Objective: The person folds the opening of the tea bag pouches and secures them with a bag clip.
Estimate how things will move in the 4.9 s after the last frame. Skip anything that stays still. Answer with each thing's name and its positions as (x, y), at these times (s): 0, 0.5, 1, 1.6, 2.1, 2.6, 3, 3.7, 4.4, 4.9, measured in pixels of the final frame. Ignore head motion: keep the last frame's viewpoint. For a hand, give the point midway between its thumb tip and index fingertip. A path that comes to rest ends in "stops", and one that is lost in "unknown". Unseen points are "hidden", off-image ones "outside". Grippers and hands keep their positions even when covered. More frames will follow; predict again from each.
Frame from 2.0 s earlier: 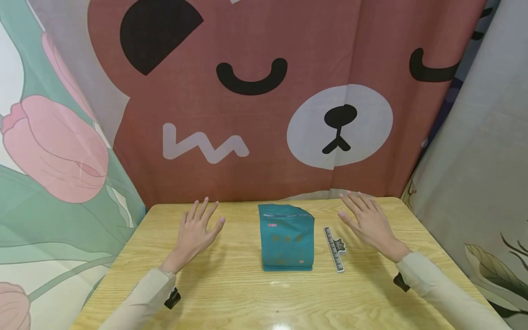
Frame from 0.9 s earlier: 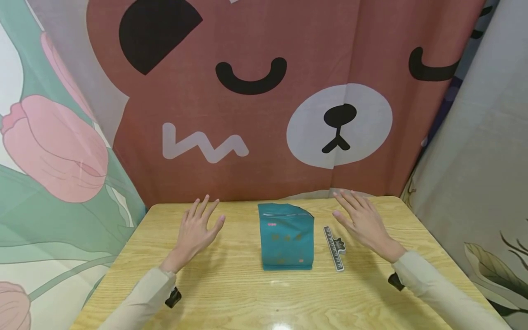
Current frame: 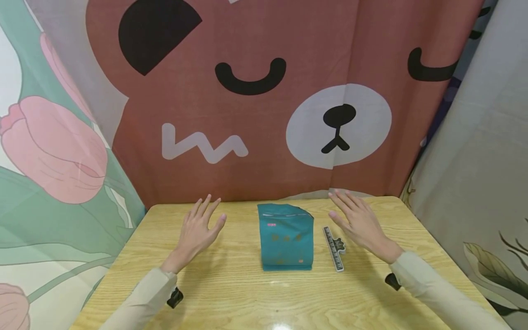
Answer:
right hand: (333, 205) (331, 205) (328, 206) (324, 206) (321, 207) (318, 209) (316, 211) (310, 213) stops

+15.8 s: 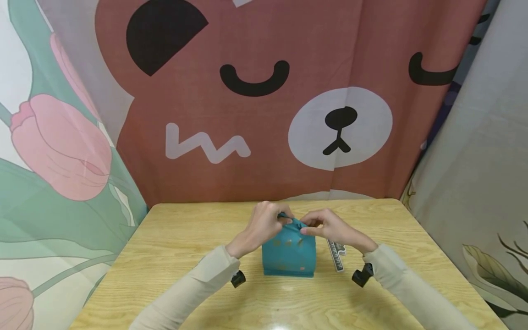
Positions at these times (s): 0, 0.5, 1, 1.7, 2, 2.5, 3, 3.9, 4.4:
right hand: (302, 230) (299, 229) (299, 228) (300, 228) (300, 229) (307, 228) (315, 229) (320, 233) (323, 235)

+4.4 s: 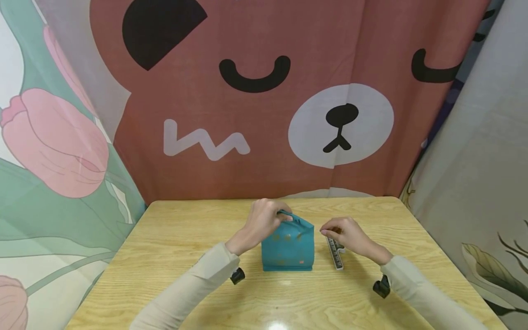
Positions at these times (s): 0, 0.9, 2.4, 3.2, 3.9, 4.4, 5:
right hand: (323, 234) (328, 237) (338, 242) (338, 239) (337, 237) (335, 233) (333, 232)

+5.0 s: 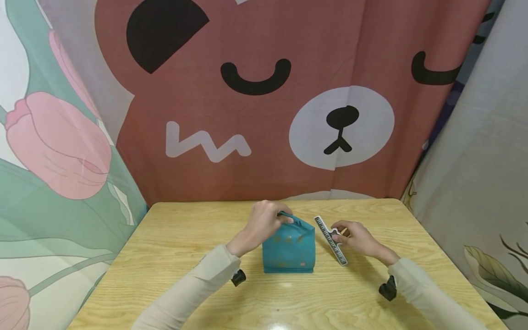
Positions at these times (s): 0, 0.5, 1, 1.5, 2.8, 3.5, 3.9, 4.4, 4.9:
metal bag clip: (332, 240) (330, 239) (328, 236) (326, 235) (323, 226) (316, 221) (311, 219) stops
right hand: (334, 234) (333, 234) (332, 233) (331, 233) (332, 224) (325, 220) (320, 217) (317, 216) (316, 215)

